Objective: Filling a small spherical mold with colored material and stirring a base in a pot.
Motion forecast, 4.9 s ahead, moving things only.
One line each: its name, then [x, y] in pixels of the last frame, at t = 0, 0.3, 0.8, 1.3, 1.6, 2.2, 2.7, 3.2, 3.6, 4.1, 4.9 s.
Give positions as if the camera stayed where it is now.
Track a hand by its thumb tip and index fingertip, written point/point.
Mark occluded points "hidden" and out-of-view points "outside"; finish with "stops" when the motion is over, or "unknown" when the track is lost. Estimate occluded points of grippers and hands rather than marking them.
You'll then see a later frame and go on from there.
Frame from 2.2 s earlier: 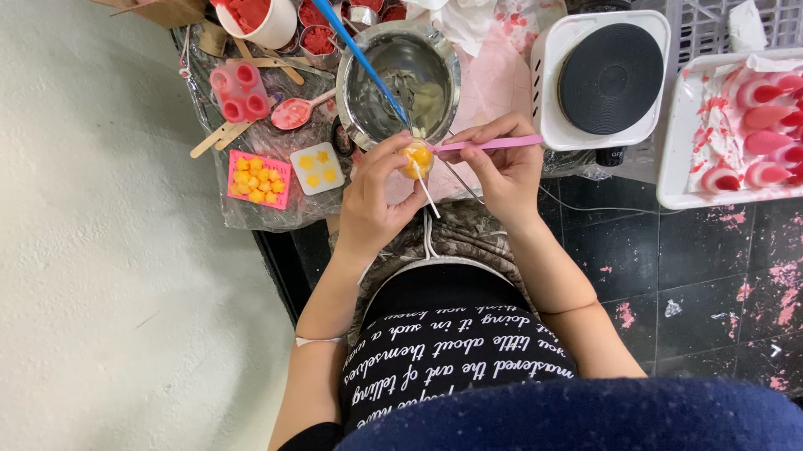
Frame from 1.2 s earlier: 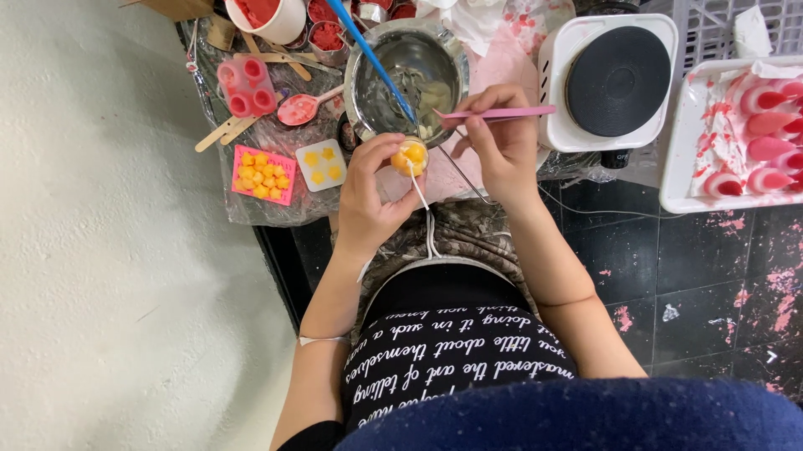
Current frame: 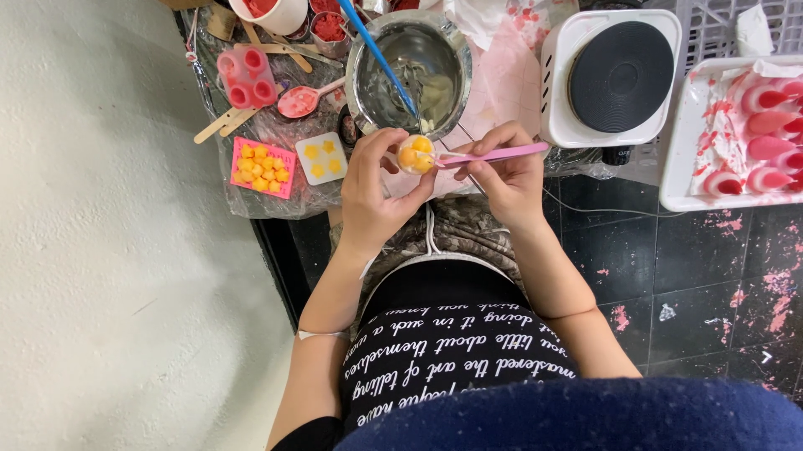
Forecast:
small yellow-topped candle with white wick: [417, 154] [418, 155] [413, 152] [407, 155] [412, 161] [417, 164] [419, 165] [419, 165] [414, 161] [400, 156] [401, 156]
pink tweezers: [493, 154] [496, 162] [501, 153] [478, 169] [483, 169] [481, 169] [481, 173] [492, 169] [502, 164] [470, 122] [482, 123]
left hand: [431, 168]/[398, 132] [433, 169]/[398, 130] [423, 170]/[392, 134] [419, 176]/[385, 136] [426, 181]/[392, 139] [432, 177]/[413, 146] [433, 179]/[418, 149] [433, 177]/[418, 149] [428, 173]/[413, 142] [411, 171]/[396, 144] [413, 171]/[394, 146]
right hand: [472, 158]/[482, 150] [493, 167]/[495, 153] [506, 148]/[485, 149] [465, 172]/[473, 160] [464, 169]/[472, 158] [459, 168]/[467, 161] [456, 167]/[461, 165] [468, 165]/[475, 161] [484, 161]/[492, 152] [448, 118]/[447, 109] [456, 126]/[465, 112]

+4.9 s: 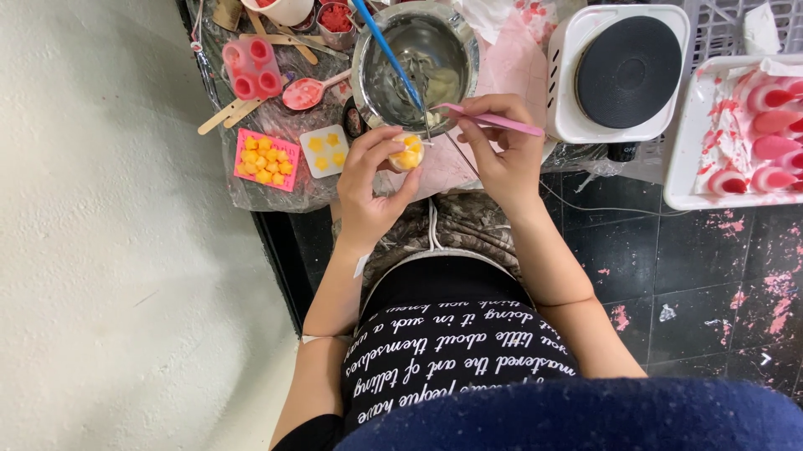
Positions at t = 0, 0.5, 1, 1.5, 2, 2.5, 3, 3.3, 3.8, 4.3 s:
small yellow-topped candle with white wick: [406, 152] [399, 155] [415, 167] [413, 159] stops
pink tweezers: [489, 119] [483, 91] [517, 152] [454, 199] [445, 179] [452, 187] [458, 166] stops
left hand: [417, 167]/[399, 142] [413, 163]/[382, 138] [420, 182]/[405, 151] [403, 172]/[399, 160] [404, 171]/[405, 160] [407, 174]/[406, 157] [411, 165]/[411, 155] [405, 165]/[401, 147] [398, 168]/[396, 158] [399, 172]/[399, 161]
right hand: [463, 121]/[472, 108] [447, 90]/[461, 81] [482, 137]/[475, 131] [441, 189]/[430, 178] [438, 173]/[419, 163] [440, 171]/[432, 160] [450, 156]/[446, 138] [455, 173]/[434, 162] stops

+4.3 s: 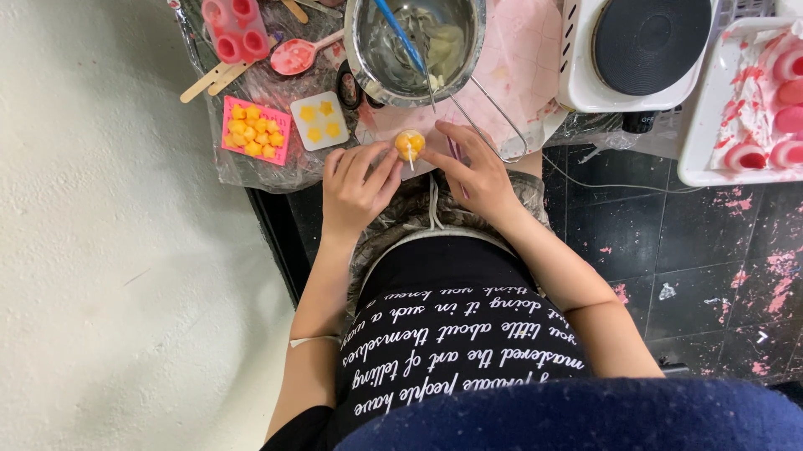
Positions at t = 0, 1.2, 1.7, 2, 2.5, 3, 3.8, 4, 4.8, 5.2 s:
small yellow-topped candle with white wick: [409, 144] [403, 144] [386, 144] [376, 136] [383, 135] [386, 135] [413, 151] stops
pink tweezers: [457, 160] [458, 126] [454, 136] stops
thin metal spatula: [428, 78] [428, 78] [425, 79] [425, 89] [451, 60] [497, 46] [504, 55] [503, 55] [511, 46] [471, 49]
left hand: [394, 161]/[393, 151] [411, 163]/[396, 123] [401, 159]/[364, 113] [391, 151]/[351, 107] [393, 149]/[358, 107] [391, 152]/[371, 110] [399, 176]/[384, 126] [391, 110]/[388, 78] [426, 70]/[428, 52] [378, 127]/[376, 107]
right hand: [449, 165]/[425, 149] [434, 184]/[431, 139] [437, 113]/[424, 90] [440, 97]/[432, 85] [454, 75]/[445, 58] [536, 46]/[526, 27] [562, 46]/[543, 27] [559, 47]/[539, 26] [605, 41]/[583, 18] [489, 25]/[476, 18]

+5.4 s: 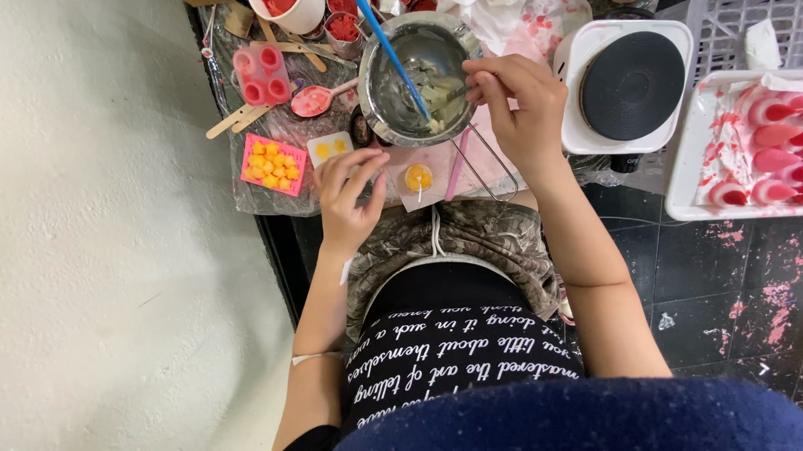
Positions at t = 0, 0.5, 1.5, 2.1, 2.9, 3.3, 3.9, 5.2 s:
small yellow-topped candle with white wick: [418, 177] [414, 177] [391, 173] [402, 148] [423, 149] [424, 150] [423, 152] [424, 161]
thin metal spatula: [470, 86] [474, 81] [473, 86] [506, 112] [471, 164] [469, 162] [486, 149] [478, 164]
left hand: [384, 175]/[384, 158] [423, 194]/[409, 154] [403, 183]/[380, 150] [416, 163]/[383, 119] [437, 164]/[412, 136] [436, 165]/[413, 135] [433, 165]/[413, 136] [432, 184]/[427, 136]
right hand: [482, 70]/[470, 64] [505, 61]/[488, 57] [496, 64]/[479, 61] [580, 96]/[554, 88] [519, 208]/[506, 183] [520, 204]/[506, 181] [575, 176]/[548, 152] [563, 173]/[527, 153]

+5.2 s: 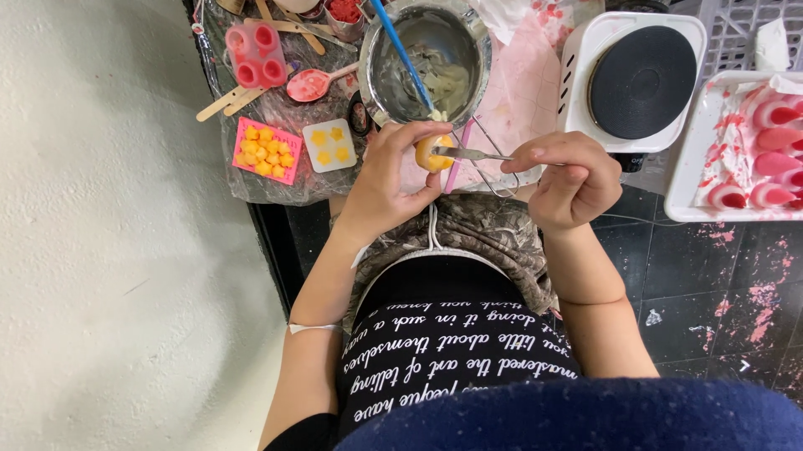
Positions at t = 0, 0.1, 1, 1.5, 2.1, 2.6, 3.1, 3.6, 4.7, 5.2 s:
small yellow-topped candle with white wick: [434, 152] [434, 152] [421, 151] [421, 152] [425, 147] [426, 149] [426, 148] [424, 151] [421, 152] [417, 145]
thin metal spatula: [492, 157] [493, 155] [535, 144] [478, 167] [473, 167] [469, 177] [481, 171] [490, 170] [477, 169] [519, 154]
left hand: [440, 176]/[438, 125] [439, 178]/[439, 127] [432, 172]/[404, 129] [432, 173]/[402, 132] [437, 166]/[404, 127] [435, 167]/[406, 130] [436, 164]/[405, 129] [432, 170]/[404, 132] [435, 169]/[401, 133] [426, 161]/[395, 128]
right hand: [583, 169]/[543, 147] [582, 168]/[542, 146] [640, 165]/[611, 139] [543, 222]/[526, 190] [520, 223]/[506, 196] [501, 238]/[489, 211] [515, 245]/[502, 215] [543, 230]/[524, 200] [542, 226]/[521, 196] [608, 203]/[578, 169]

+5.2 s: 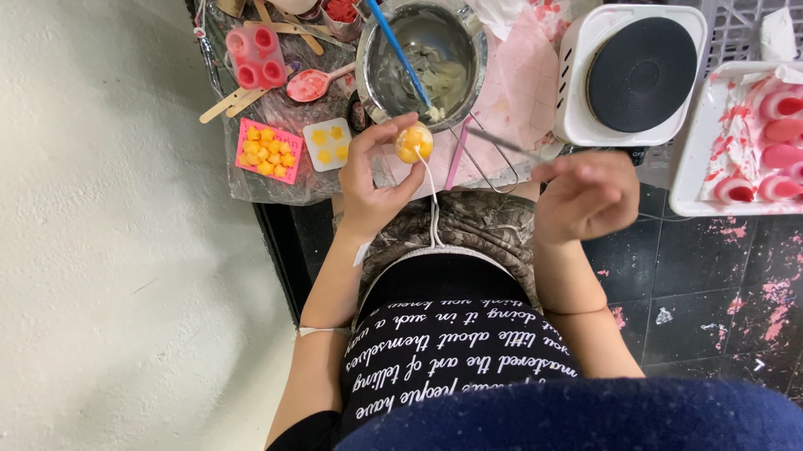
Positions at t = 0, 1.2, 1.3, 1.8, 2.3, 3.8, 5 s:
small yellow-topped candle with white wick: [414, 143] [323, 144] [325, 143] [331, 151] [339, 153] [396, 171] [410, 154]
thin metal spatula: [517, 149] [449, 132] [445, 128] [453, 134] [464, 138] [498, 122] [494, 120]
left hand: [423, 159]/[391, 126] [357, 154]/[291, 127] [356, 151]/[295, 130] [364, 153]/[290, 128] [378, 161]/[310, 131] [422, 186]/[375, 150] [411, 177]/[388, 166]
right hand: [608, 198]/[577, 164] [467, 148]/[458, 140] [464, 147]/[454, 139] [474, 146]/[468, 138] [507, 148]/[501, 136] [528, 131]/[519, 116] [543, 133]/[533, 119]

